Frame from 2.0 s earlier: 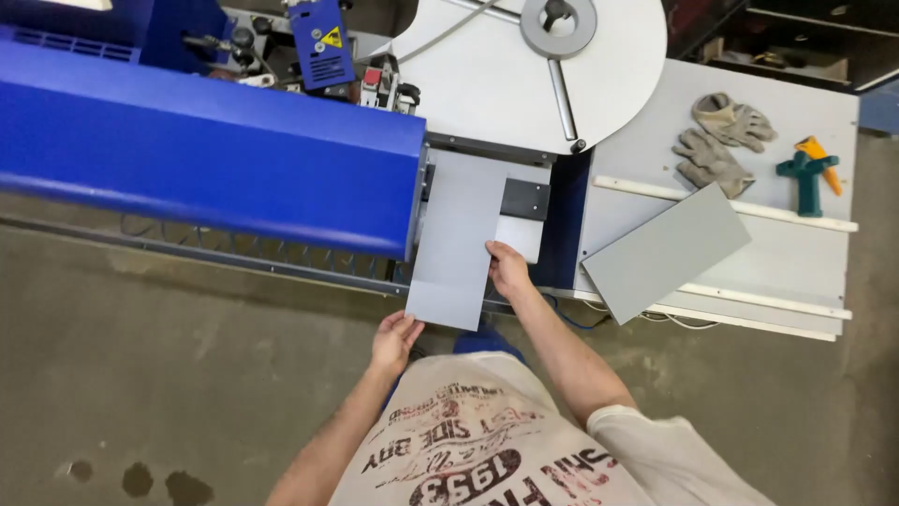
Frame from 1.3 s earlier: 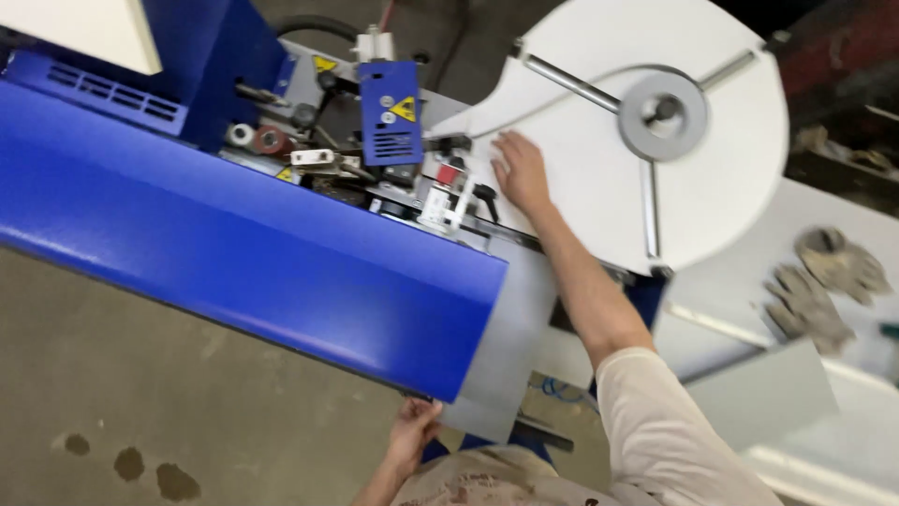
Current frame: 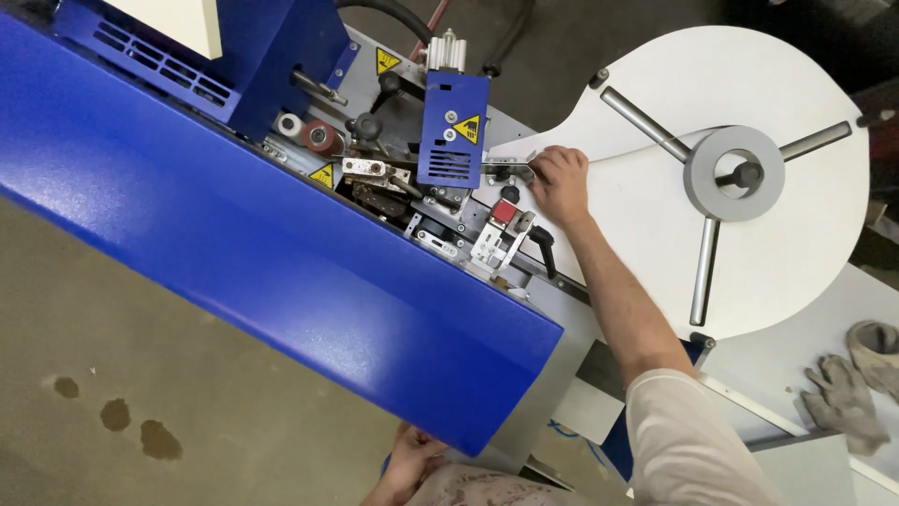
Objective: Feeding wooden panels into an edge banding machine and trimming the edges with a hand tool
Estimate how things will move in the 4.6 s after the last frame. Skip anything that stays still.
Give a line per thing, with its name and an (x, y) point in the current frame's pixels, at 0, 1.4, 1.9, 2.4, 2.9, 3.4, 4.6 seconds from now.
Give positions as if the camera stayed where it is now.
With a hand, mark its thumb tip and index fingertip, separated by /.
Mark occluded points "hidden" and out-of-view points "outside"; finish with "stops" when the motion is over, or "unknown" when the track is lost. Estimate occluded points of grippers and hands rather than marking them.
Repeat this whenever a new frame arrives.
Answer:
grey rectangular panel: (555, 372) (514, 381) (500, 372) (494, 364) (419, 418) (401, 418) (351, 389)
left hand: (453, 436)/(447, 426) (461, 455)/(462, 448) (442, 443)/(440, 440) (432, 436)/(425, 434) (417, 428)/(409, 431) (401, 422)/(397, 426) (353, 399)/(346, 396)
right hand: (528, 174)/(531, 165) (528, 432)/(544, 408) (507, 418)/(522, 394) (561, 366)/(556, 362) (543, 340)/(551, 350) (547, 341)/(555, 354) (543, 338)/(549, 349)

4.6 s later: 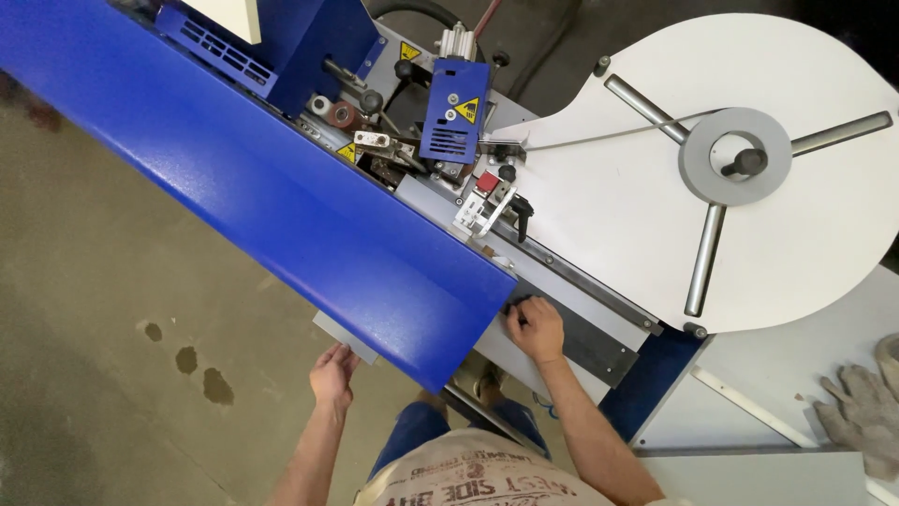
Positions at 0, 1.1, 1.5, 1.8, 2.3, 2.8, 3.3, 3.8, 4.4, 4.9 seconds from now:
grey rectangular panel: (346, 337) (312, 312) (300, 302) (289, 295) (277, 286) (262, 277) (241, 260) (228, 251) (222, 237) (215, 216)
left hand: (345, 344)/(342, 344) (313, 319)/(310, 319) (301, 310)/(297, 310) (290, 303)/(286, 303) (277, 295)/(275, 294) (258, 280)/(262, 284) (238, 267)/(237, 271) (225, 259)/(228, 259) (216, 245)/(219, 247) (231, 240)/(230, 238)
right hand: (514, 308)/(519, 319) (514, 305)/(520, 316) (514, 305)/(518, 314) (516, 306)/(519, 315) (516, 307)/(520, 316) (513, 308)/(521, 314) (530, 300)/(531, 312) (531, 300)/(534, 310) (529, 295)/(531, 303) (526, 300)/(527, 307)

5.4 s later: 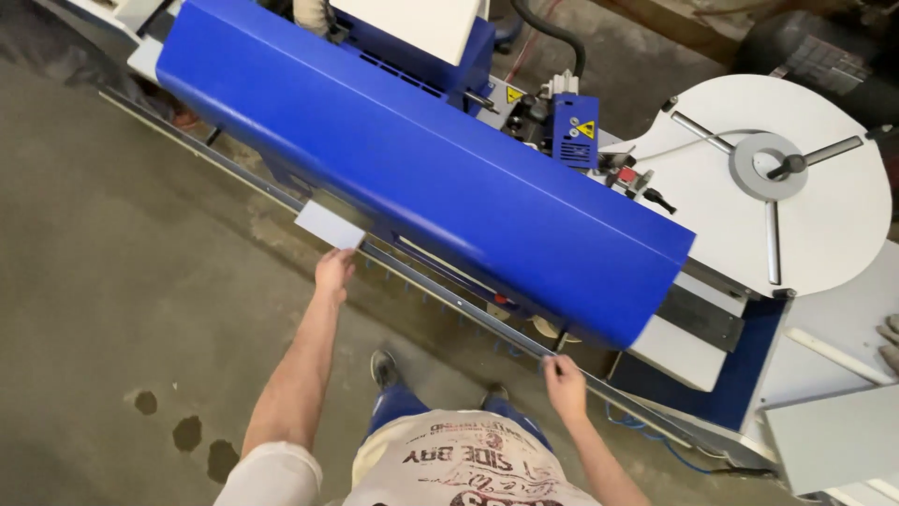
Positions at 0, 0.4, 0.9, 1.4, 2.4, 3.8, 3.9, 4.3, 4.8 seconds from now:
grey rectangular panel: (330, 225) (316, 215) (304, 194) (282, 186) (236, 169) (243, 172) (241, 172) (229, 160) (223, 112)
left hand: (351, 250)/(340, 247) (326, 227)/(326, 238) (306, 172)/(316, 218) (298, 161)/(310, 194) (234, 171)/(253, 195) (190, 119)/(198, 124) (193, 117)/(202, 122) (199, 110)/(209, 116) (203, 99)/(214, 113)
right hand: (548, 359)/(544, 368) (441, 214)/(446, 193) (450, 146)/(475, 109) (452, 139)/(475, 112) (361, 181)/(374, 153) (265, 174)/(277, 181) (264, 173)/(276, 179) (246, 163)/(262, 165) (232, 153)/(248, 159)

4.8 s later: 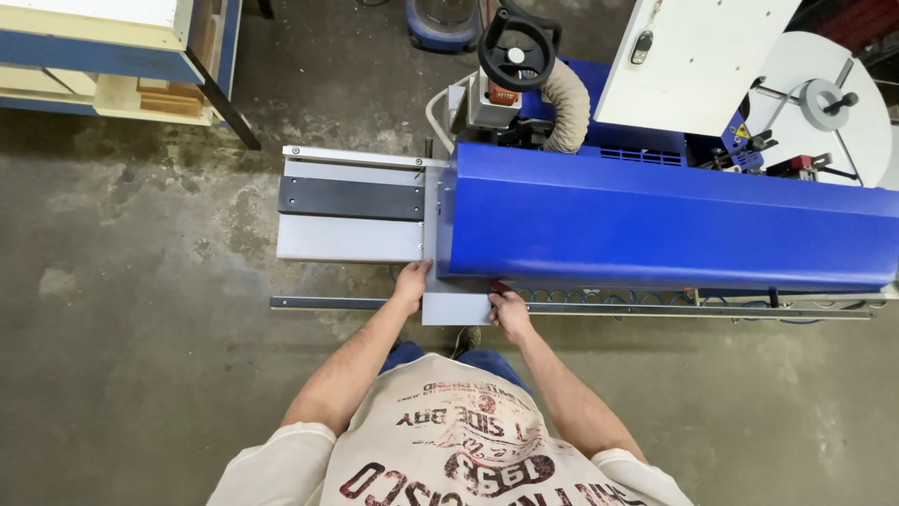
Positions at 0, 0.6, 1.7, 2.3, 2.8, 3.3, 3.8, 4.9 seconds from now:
grey rectangular panel: (447, 260) (357, 259) outside outside outside outside outside outside
left hand: (433, 259)/(432, 266) (334, 282)/(331, 292) outside outside outside outside outside outside
right hand: (491, 296)/(493, 292) (408, 314)/(406, 293) outside outside outside outside outside outside

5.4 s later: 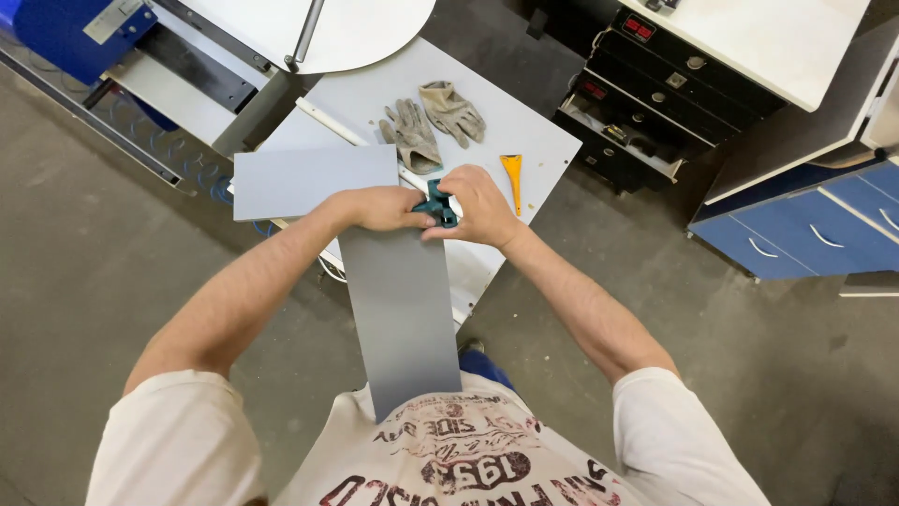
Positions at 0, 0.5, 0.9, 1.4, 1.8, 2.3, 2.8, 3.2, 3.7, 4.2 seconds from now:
grey rectangular panel: (400, 316) (397, 287) (474, 263) (505, 296) (503, 289) (463, 264) (425, 285) (414, 292) (421, 303) (416, 297)
green edge trimmer: (434, 207) (423, 152) (391, 93) (421, 130) (412, 147) (440, 101) (481, 177) (455, 172) (451, 193) (448, 188)
left hand: (433, 226)/(414, 223) (440, 168)/(412, 175) (424, 102)/(382, 121) (414, 130)/(418, 136) (393, 164)/(421, 140) (434, 152)/(436, 114) (467, 211)/(467, 179) (446, 201)/(431, 184) (446, 219)/(429, 210) (439, 211)/(426, 203)
right hand: (422, 234)/(439, 188) (412, 281)/(425, 268) (487, 243)/(491, 230) (479, 262)/(454, 286) (465, 263)/(438, 285) (415, 253)/(386, 268) (382, 276)/(359, 293) (377, 286)/(356, 307) (445, 239)/(453, 154) (438, 225)/(466, 142)

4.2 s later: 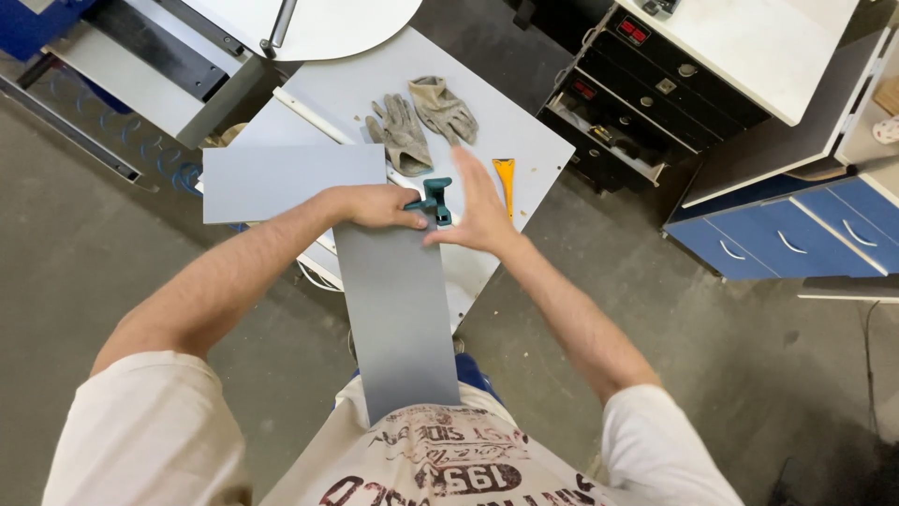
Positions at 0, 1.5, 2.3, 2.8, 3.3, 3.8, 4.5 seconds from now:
grey rectangular panel: (398, 316) (432, 338) (45, 189) (136, 101) (165, 54) (154, 74) (277, 185)
green edge trimmer: (433, 202) (458, 171) stops
left hand: (424, 226)/(409, 216) (406, 258)/(432, 296) (64, 247)/(35, 216) outside/(9, 83) (99, 48)/(104, 55) (61, 31)/(85, 37) (197, 161)/(197, 175)
right hand: (421, 242)/(454, 155) (493, 332)/(480, 305) (182, 240)/(195, 235) (235, 141)/(259, 148) (222, 79)/(245, 97) (245, 99)/(257, 112) (359, 192)/(373, 206)

